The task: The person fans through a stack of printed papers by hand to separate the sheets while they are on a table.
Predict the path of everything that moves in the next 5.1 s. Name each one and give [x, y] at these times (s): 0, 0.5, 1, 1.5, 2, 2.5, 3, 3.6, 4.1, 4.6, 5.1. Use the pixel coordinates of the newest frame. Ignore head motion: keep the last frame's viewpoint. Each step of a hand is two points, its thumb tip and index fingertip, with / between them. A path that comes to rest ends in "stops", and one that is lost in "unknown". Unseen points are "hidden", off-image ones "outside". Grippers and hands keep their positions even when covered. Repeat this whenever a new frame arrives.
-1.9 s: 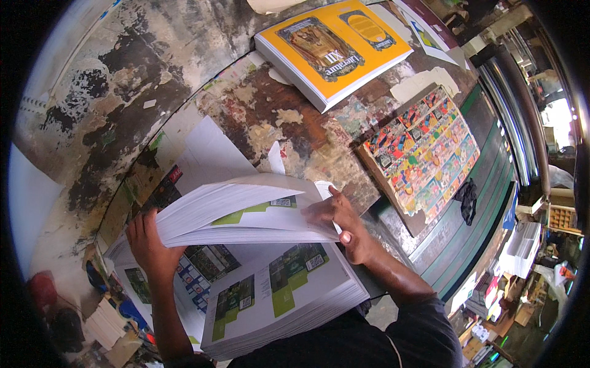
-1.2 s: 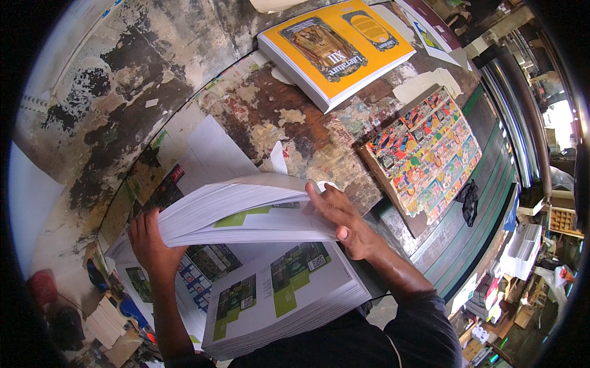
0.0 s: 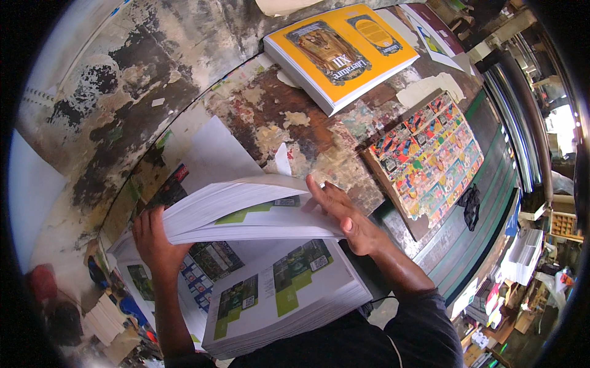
right hand: [348, 224]/[312, 176] [345, 234]/[313, 184] [351, 241]/[312, 202] [348, 227]/[309, 179] [348, 235]/[309, 188] [354, 223]/[309, 181] [344, 242]/[310, 187] [348, 245]/[307, 201] [342, 242]/[306, 186] [343, 251]/[305, 201] [337, 237]/[301, 184]

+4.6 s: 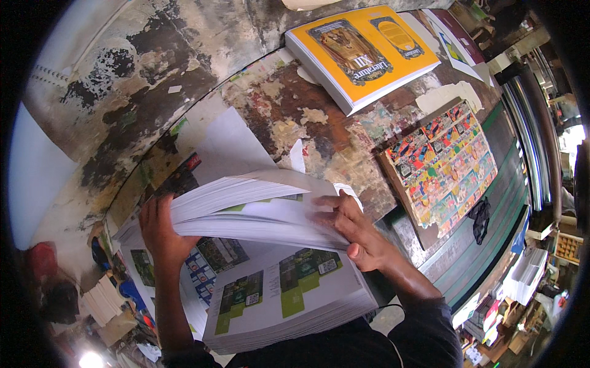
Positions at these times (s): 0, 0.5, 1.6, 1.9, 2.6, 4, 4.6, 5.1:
right hand: [353, 254]/[317, 199] [347, 239]/[315, 182] [358, 231]/[318, 178] [346, 243]/[314, 184] [344, 248]/[312, 190] [342, 245]/[309, 187] [338, 251]/[307, 197] [345, 231]/[310, 177]

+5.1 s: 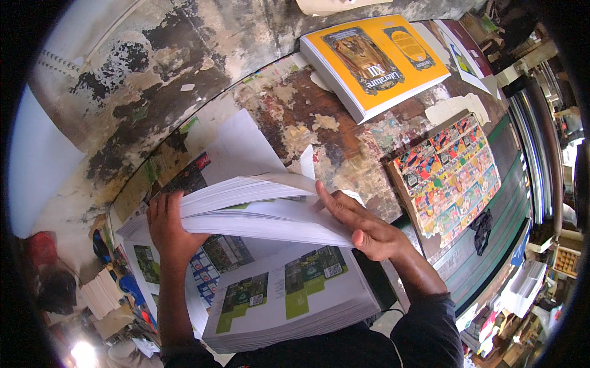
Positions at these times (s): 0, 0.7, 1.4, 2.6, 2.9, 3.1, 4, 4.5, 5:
right hand: [356, 238]/[323, 183] [351, 251]/[319, 194] [349, 247]/[318, 189] [343, 251]/[314, 191] [344, 255]/[313, 193] [348, 258]/[314, 199] [339, 253]/[308, 192] [353, 230]/[308, 180] [336, 249]/[305, 189]

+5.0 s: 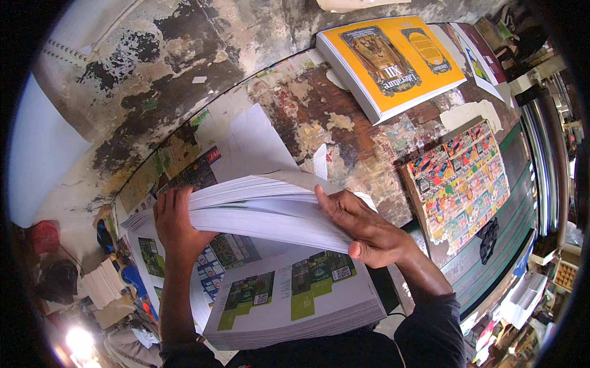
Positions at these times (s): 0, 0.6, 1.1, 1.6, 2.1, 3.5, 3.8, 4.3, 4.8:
stack of green-printed white sheets: [271, 216] [254, 216] [207, 203] [207, 212] [213, 208] [241, 195] [255, 217] [250, 186] [233, 185]
thin batch of green-printed white sheets: hidden hidden hidden [229, 115] [76, 218] [167, 270] stops
left hand: [215, 220]/[192, 189] [219, 220]/[194, 186] [242, 197]/[204, 145] [189, 154]/[181, 128] [75, 267]/[62, 262] [158, 216]/[182, 196] [209, 236]/[216, 225] [215, 220]/[198, 201] [221, 234]/[192, 206]
right hand: [349, 255]/[320, 191] [334, 257]/[314, 204] [309, 196]/[299, 152] [299, 194]/[291, 160] [300, 191]/[294, 157] [371, 140]/[356, 128] [362, 167]/[352, 151] [348, 158]/[343, 141] [343, 175]/[342, 133]

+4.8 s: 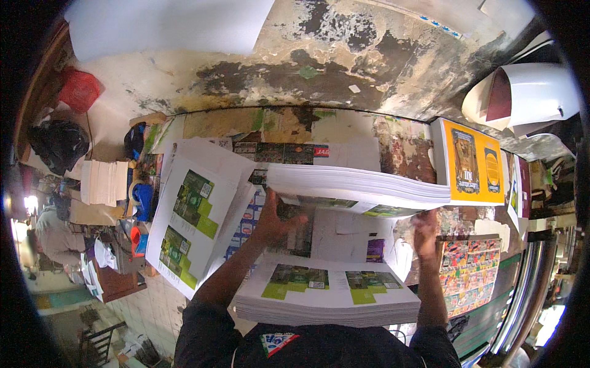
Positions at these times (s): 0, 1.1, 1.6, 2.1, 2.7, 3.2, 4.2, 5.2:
stack of green-printed white sheets: [355, 190] [358, 140] stops
thick stack of green-printed white sheets: [328, 291] [328, 291] [328, 291] [328, 291] [328, 288] [335, 271] [342, 192] [333, 210]
left hand: [306, 220]/[283, 179] [313, 155]/[304, 150] [315, 175]/[299, 140] [207, 246]/[225, 223] [250, 284]/[248, 253] [285, 287]/[270, 251] [303, 204]/[274, 177] [284, 230]/[274, 189]
right hand: [414, 227]/[425, 199] [406, 150]/[422, 141] [402, 186]/[420, 152] [455, 259]/[439, 240] [414, 296]/[419, 267] [386, 290]/[404, 265] [371, 213]/[400, 189] [359, 233]/[390, 201]

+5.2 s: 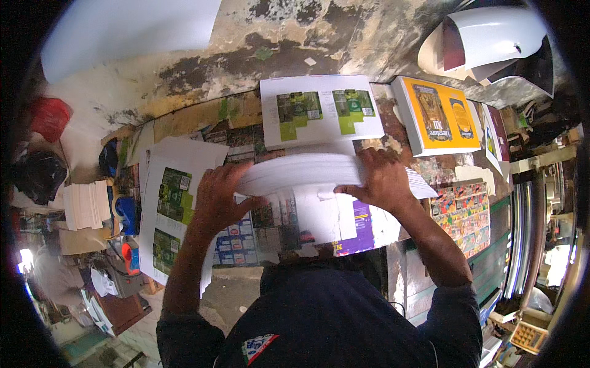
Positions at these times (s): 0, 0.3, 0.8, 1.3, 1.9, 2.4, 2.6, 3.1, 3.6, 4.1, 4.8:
thick stack of green-printed white sheets: [309, 173] [307, 170] [325, 164] [319, 170] [326, 180] [341, 184] [352, 187] [369, 188] stops
left hand: [265, 201]/[248, 163] [264, 197]/[237, 164] [283, 188]/[265, 156] [290, 195]/[263, 153] [305, 201]/[286, 166] [338, 201]/[335, 163] [334, 203]/[331, 170] [336, 199]/[328, 166] [328, 200]/[329, 167] [333, 198]/[328, 165] [328, 200]/[324, 165]
right hand: [339, 190]/[363, 153] [328, 191]/[352, 155] [345, 186]/[358, 147] [327, 185]/[349, 152] [348, 193]/[354, 160] [359, 193]/[363, 163] [428, 209]/[438, 168] [420, 231]/[439, 189] [418, 233]/[437, 192] [417, 236]/[436, 195] [420, 238]/[436, 201]

